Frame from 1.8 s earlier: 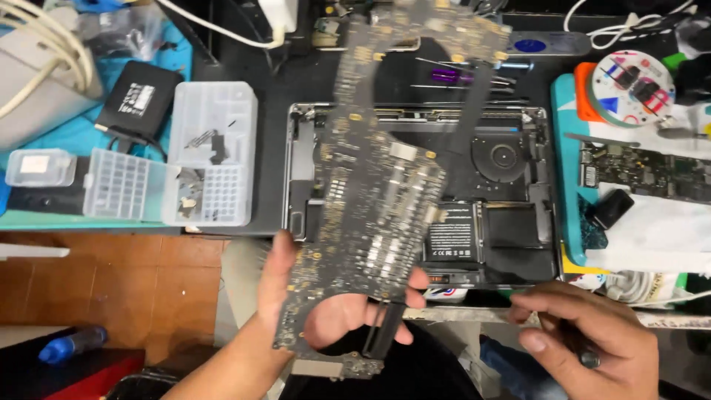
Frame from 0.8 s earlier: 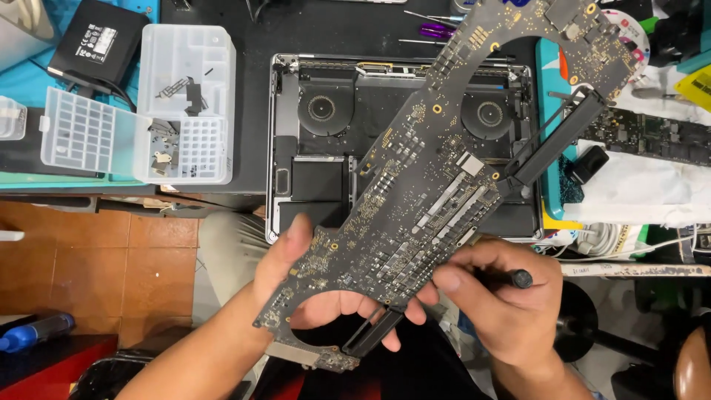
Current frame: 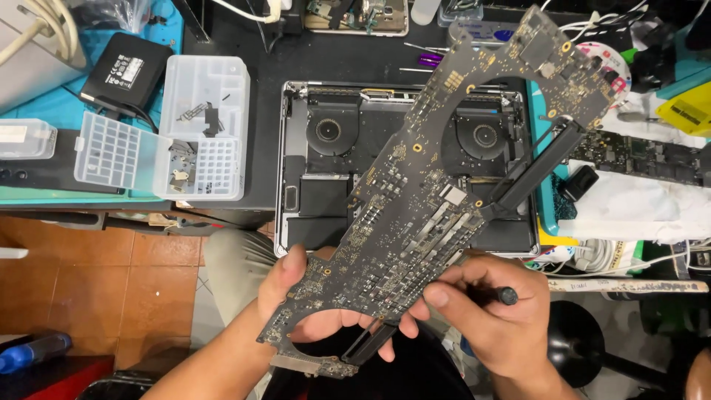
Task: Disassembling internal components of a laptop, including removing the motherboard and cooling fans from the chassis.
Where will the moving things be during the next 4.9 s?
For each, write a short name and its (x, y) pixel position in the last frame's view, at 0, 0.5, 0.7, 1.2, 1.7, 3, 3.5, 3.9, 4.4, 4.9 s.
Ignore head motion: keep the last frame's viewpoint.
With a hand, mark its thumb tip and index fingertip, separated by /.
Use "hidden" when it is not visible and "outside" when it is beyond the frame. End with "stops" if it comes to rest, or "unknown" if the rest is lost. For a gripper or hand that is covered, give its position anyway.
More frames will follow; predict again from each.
laptop motherboard with two round cutouts: (420, 206) (412, 216) (414, 220) (420, 208) (405, 204) (412, 290) (222, 375) (97, 366) hidden hidden
black precision screwdriver: (494, 293) (503, 312) (507, 326) (496, 343) (501, 332) (628, 346) (546, 326) (502, 315) (463, 306) hidden
left hand: (299, 250)/(412, 286) (292, 256)/(408, 268) (299, 256)/(406, 276) (308, 218)/(415, 255) (302, 199)/(410, 241) (405, 353)/(381, 283) outside/(166, 376) (98, 390)/(95, 366) (201, 234)/(200, 237) (241, 217)/(241, 221)
right hand: (431, 286)/(435, 294) (448, 305)/(446, 304) (468, 316)/(461, 331) (459, 336)/(454, 338) (457, 333)/(458, 326) (565, 350)/(588, 289) unknown

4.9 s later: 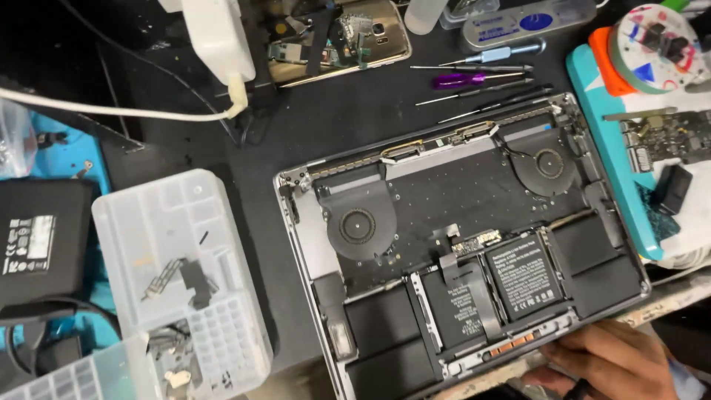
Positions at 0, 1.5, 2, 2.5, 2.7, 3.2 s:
black precision screwdriver: hidden hidden hidden outside (535, 252) (515, 267)
right hand: (527, 376)/(547, 357) (540, 370)/(547, 367) (521, 378)/(540, 370) (664, 335)/(631, 294) (531, 247)/(506, 221) (512, 253)/(491, 241)

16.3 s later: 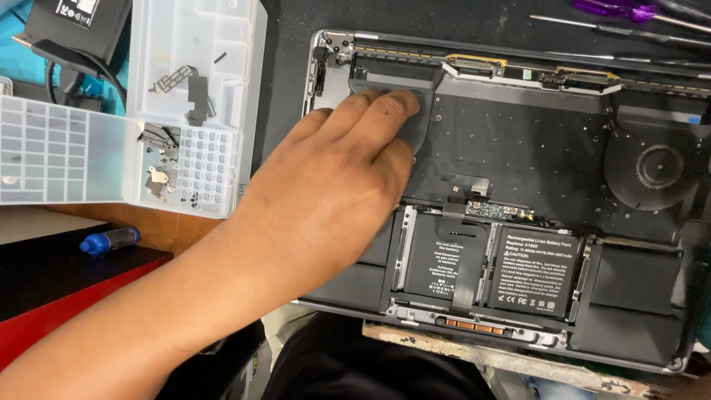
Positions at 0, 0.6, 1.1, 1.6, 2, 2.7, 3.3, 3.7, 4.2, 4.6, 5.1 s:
flat metal pry tool: hidden hidden hidden hidden outside hidden hidden (437, 185) (425, 187) (423, 188) (432, 187)
left hand: (364, 168)/(381, 166) (386, 191)/(395, 156) (377, 204)/(374, 135) (372, 201)/(360, 134) (371, 204)/(359, 137) (339, 215)/(363, 169) (387, 293)/(381, 303) (324, 212)/(340, 154) (322, 209)/(327, 152) (324, 206)/(337, 156) (367, 183)/(399, 164)

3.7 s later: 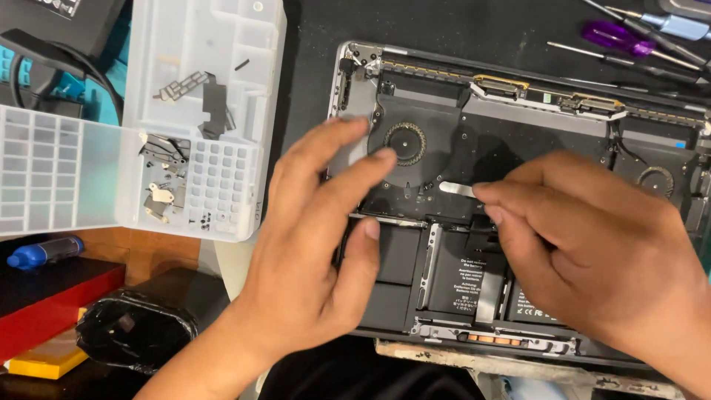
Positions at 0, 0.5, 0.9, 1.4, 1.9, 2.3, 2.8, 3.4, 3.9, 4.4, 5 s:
flat metal pry tool: (467, 190) (453, 191) (448, 192) (455, 192) (457, 192) (458, 191) (456, 192) (461, 191) stops
left hand: (366, 219)/(386, 159) (361, 216)/(370, 156) (365, 213)/(379, 160) (397, 187)/(427, 168) (411, 176)/(405, 192) (416, 184)/(402, 195) (423, 174)/(401, 195) (425, 175)/(410, 199) (427, 175)/(424, 187) (425, 173)/(423, 185) (426, 170)/(428, 180)
right hand: (501, 203)/(480, 194) (488, 195)/(468, 197) (476, 200)/(459, 197) (463, 199)/(455, 182) (463, 199)/(459, 185) (462, 196)/(461, 183) stops

